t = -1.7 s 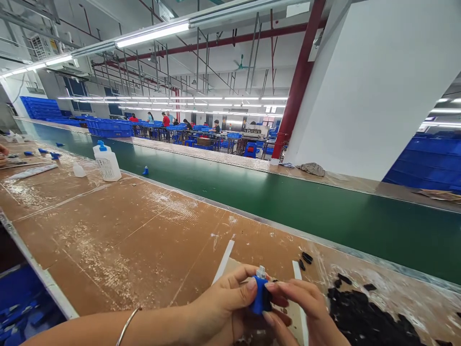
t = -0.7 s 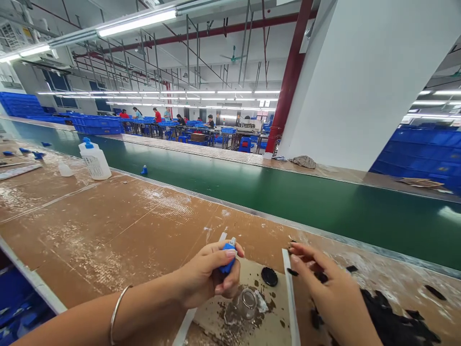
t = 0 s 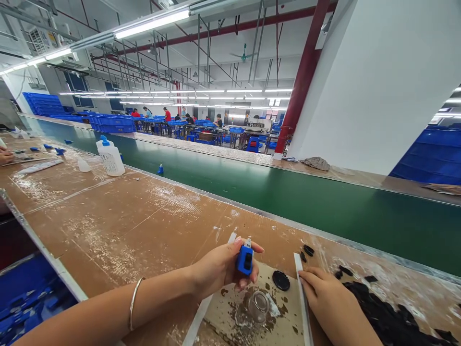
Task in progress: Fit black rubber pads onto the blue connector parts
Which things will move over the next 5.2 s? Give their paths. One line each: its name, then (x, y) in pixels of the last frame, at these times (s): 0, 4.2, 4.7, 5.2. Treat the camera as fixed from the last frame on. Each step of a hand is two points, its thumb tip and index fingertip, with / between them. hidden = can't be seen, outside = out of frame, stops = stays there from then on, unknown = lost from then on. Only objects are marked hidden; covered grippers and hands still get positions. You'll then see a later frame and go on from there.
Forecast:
blue connector with clear tip: (246, 259) (191, 235) stops
blue connector with clear tip: (161, 170) (161, 170) (204, 171) hidden
left hand: (244, 236)/(262, 254) (203, 192)/(200, 188) (207, 182)/(206, 179) (229, 210)/(223, 196)

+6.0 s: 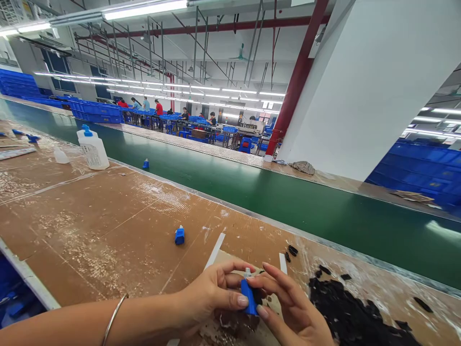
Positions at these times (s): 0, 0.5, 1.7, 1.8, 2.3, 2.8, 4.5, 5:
blue connector with clear tip: (249, 295) (241, 284) (220, 258) (222, 262) (222, 254) (215, 244) (155, 216) (155, 216)
blue connector with clear tip: (146, 165) (146, 165) (146, 165) (146, 165) (146, 165) (146, 165) (146, 165) (192, 173)
black rubber pad: hidden hidden hidden hidden (275, 265) (253, 302) hidden hidden
left hand: (252, 307)/(256, 271) (247, 287)/(256, 264) (227, 259)/(236, 249) (227, 261)/(240, 250) (230, 251)/(238, 243) (218, 248)/(226, 237) (195, 196)/(191, 191) (198, 182)/(195, 178)
right hand: (265, 303)/(265, 269) (243, 322)/(239, 282) (289, 260)/(278, 256) (289, 260)/(279, 256) (280, 267)/(280, 247) (263, 307)/(250, 278) unknown

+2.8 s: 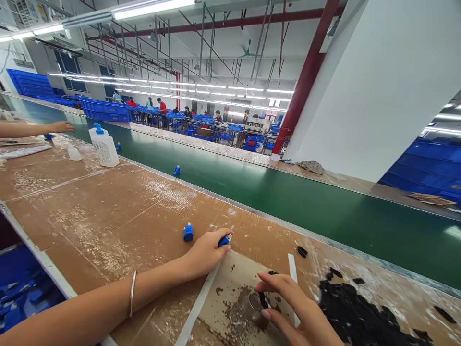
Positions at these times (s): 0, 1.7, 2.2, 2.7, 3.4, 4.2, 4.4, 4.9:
blue connector with clear tip: (224, 241) (164, 212) stops
blue connector with clear tip: (176, 171) (176, 171) (200, 170) (236, 192) (288, 283) (282, 273) (277, 266) (257, 262)
black rubber pad: (264, 300) hidden hidden hidden (279, 284) (259, 266) (254, 262) (243, 253)
left hand: (226, 245)/(234, 234) (202, 193)/(198, 188) (205, 179)/(202, 175) (225, 197)/(219, 187) (270, 295)/(264, 263) (265, 277)/(260, 260) (269, 280)/(259, 262) (251, 261)/(248, 247)

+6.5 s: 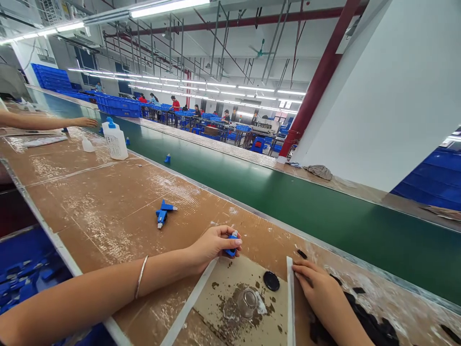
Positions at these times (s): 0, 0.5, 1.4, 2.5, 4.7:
blue connector with clear tip: (232, 245) (228, 245) (169, 215) stops
blue connector with clear tip: (167, 160) (167, 160) (167, 160) (167, 160) (215, 178)
black rubber pad: hidden (286, 270) (257, 300) (262, 296) (280, 276)
left hand: (245, 242)/(238, 239) (237, 233)/(240, 237) (215, 228)/(217, 228) (217, 229)/(219, 228) (218, 179)/(217, 175)
right hand: (298, 272)/(290, 270) (287, 274)/(286, 256) (263, 306)/(254, 275) (269, 299)/(264, 269) (293, 284)/(287, 257)

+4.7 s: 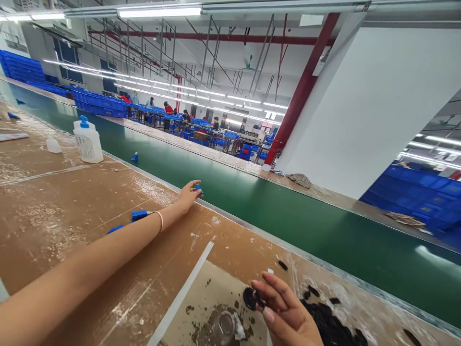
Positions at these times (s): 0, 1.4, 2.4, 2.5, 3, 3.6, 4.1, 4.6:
blue connector with clear tip: (197, 187) (211, 327) (219, 321) (221, 323) (223, 311) (224, 301) (227, 307) (229, 294)
black rubber pad: (259, 299) (244, 305) (242, 299) (241, 303) (231, 299) hidden hidden (235, 292)
left hand: (202, 188)/(201, 184) (241, 307)/(236, 288) (239, 314)/(242, 292) (238, 311)/(243, 292) (232, 295)/(250, 289) (234, 292)/(239, 278) (234, 292)/(245, 286) (237, 311)/(248, 271)
right hand: (271, 309)/(268, 276) (248, 320)/(243, 307) (250, 336)/(235, 313) (248, 335)/(235, 309) (318, 291)/(312, 274) (295, 303)/(291, 303) (301, 331)/(291, 329) (283, 302)/(282, 284)

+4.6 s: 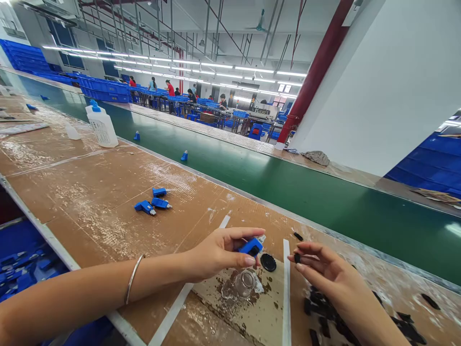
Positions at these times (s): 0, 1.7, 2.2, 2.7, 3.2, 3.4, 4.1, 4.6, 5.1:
blue connector with clear tip: (251, 249) (168, 194) stops
blue connector with clear tip: (184, 157) (184, 157) (206, 158) (216, 169) hidden (253, 266) (240, 259) (245, 252) (249, 257)
black rubber pad: (297, 258) (251, 281) (262, 271) (275, 261) (273, 264) (270, 266) (261, 264) (255, 255) hidden
left hand: (257, 265)/(265, 235) (211, 191)/(210, 187) (211, 169)/(209, 165) (219, 173)/(215, 168) (258, 264)/(255, 245) (260, 270)/(258, 250) (255, 262)/(254, 245) (251, 259)/(267, 243) (256, 258)/(260, 243)
right hand: (298, 262)/(296, 248) (261, 287)/(247, 267) unknown

